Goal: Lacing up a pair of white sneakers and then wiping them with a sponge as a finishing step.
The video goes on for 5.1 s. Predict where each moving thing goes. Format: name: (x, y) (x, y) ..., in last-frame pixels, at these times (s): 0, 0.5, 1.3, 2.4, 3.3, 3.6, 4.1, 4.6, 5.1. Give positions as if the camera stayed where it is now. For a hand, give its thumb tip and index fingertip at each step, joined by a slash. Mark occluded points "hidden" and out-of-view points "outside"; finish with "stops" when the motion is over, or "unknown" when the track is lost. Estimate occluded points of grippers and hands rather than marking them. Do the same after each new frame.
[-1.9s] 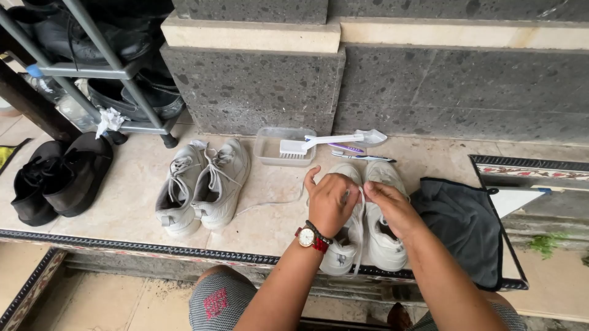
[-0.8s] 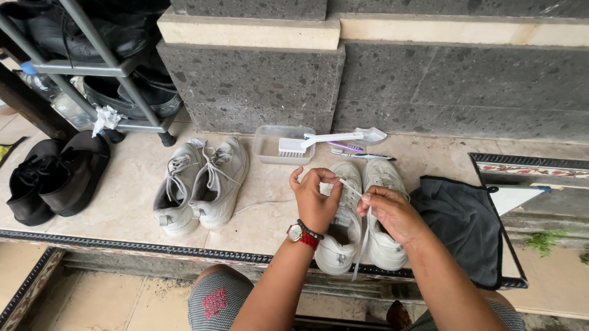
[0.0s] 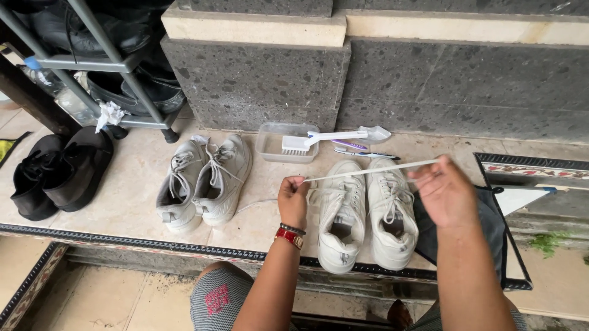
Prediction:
white shoelace: (354, 174) (351, 189) (351, 184) (355, 190) (354, 187) (360, 187) (356, 188) (361, 187) (356, 187)
left hand: (309, 183)/(304, 179) (356, 192)/(359, 172) (347, 183)/(346, 180) (344, 196)/(344, 189) (355, 189)/(348, 184) (339, 191)/(342, 177) (340, 193)/(344, 187) (351, 205)/(349, 198) (330, 188)/(327, 190)
right hand: (447, 153)/(433, 167) (353, 193)/(351, 184) (363, 209)/(363, 181) (371, 210)/(365, 184) (363, 189)/(364, 185) (385, 174)/(385, 173) (364, 195)/(361, 188) (390, 167)/(392, 166) (380, 180)/(377, 176)

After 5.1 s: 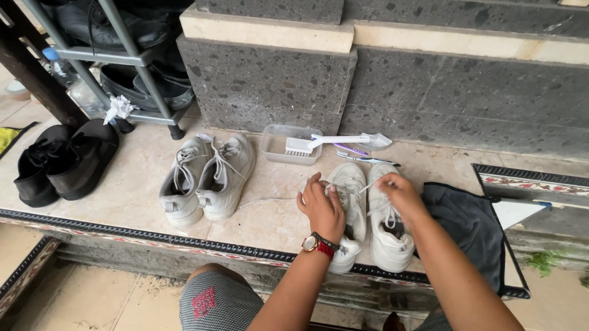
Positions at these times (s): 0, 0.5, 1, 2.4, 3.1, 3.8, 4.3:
left hand: (331, 187)/(329, 188) (337, 188)/(335, 188) (341, 190)/(340, 188) (332, 199)/(333, 186) (334, 198)/(334, 187) (336, 199)/(334, 188) (325, 200)/(328, 188)
right hand: (380, 183)/(377, 180) (361, 195)/(360, 189) (368, 191)/(366, 191) (374, 191)/(371, 185) (370, 189)/(375, 184) (371, 192)/(370, 189) (378, 184)/(381, 182)

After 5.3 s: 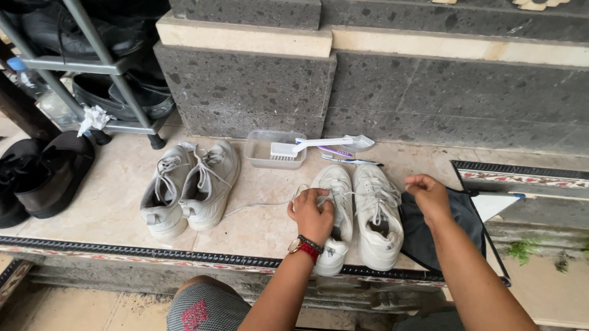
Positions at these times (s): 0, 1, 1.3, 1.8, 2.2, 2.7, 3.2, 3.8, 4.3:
white shoelace: (351, 193) (374, 183) (364, 184) (355, 189) (338, 192) (330, 192) (328, 194) stops
left hand: (329, 203)/(326, 198) (321, 204)/(325, 196) (322, 204)/(326, 196) (322, 207)/(323, 196) (335, 215)/(324, 201) (317, 198)/(319, 194) (316, 199)/(318, 195) (321, 198)/(324, 196) (324, 198)/(320, 190)
right hand: (405, 187)/(405, 179) (498, 123)/(502, 110) (418, 143)/(414, 136) (412, 133)/(412, 123) (344, 183)/(345, 175) (339, 196)/(335, 186) (337, 198)/(333, 188) (333, 200)/(333, 190) (332, 199)/(334, 190)

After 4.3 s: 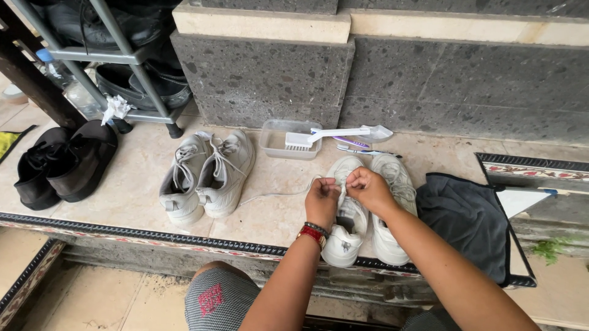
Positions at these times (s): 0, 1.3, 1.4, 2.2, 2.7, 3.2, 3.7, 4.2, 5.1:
left hand: (337, 189)/(333, 181) (333, 190)/(332, 190) (325, 186)/(327, 184) (341, 196)/(338, 194) (335, 193)/(334, 194) stops
right hand: (345, 190)/(347, 181) (381, 165)/(382, 161) (382, 165)/(383, 159) (359, 191)/(360, 183) (370, 181)/(367, 175) (352, 179)/(350, 177) (360, 181)/(355, 176) (357, 179)/(358, 176) (361, 182)/(359, 181)

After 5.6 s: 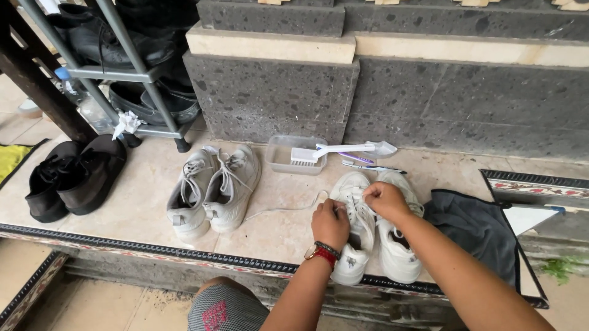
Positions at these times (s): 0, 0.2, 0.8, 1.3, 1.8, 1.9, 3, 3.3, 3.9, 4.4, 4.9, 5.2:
white shoelace: (354, 202) (353, 201) (352, 201) (351, 202) (349, 200) (345, 201) (351, 200) (340, 201) (350, 200) stops
left hand: (342, 210)/(340, 208) (340, 208)/(338, 207) (339, 205)/(337, 205) (333, 202)/(333, 203) (328, 200)/(328, 199) (312, 201)/(314, 199) (339, 209)/(337, 208) (306, 203)/(306, 202) (341, 212)/(338, 209) (336, 207)/(333, 206) stops

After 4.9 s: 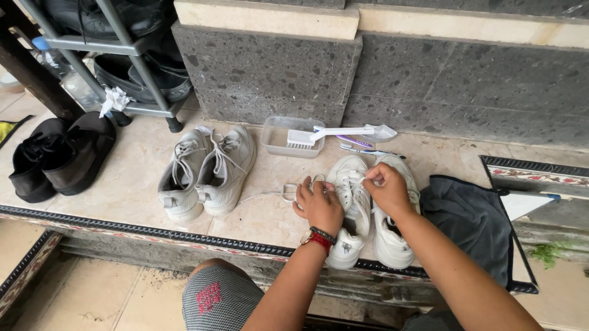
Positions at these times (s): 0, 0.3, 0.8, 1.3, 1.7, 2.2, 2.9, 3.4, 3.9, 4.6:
right hand: (364, 182)/(368, 179) (363, 179)/(368, 176) (365, 183)/(361, 185) (362, 180)/(359, 175) (360, 180)/(363, 174) (360, 177)/(361, 171) (362, 185)/(360, 174) (362, 191)/(359, 184) stops

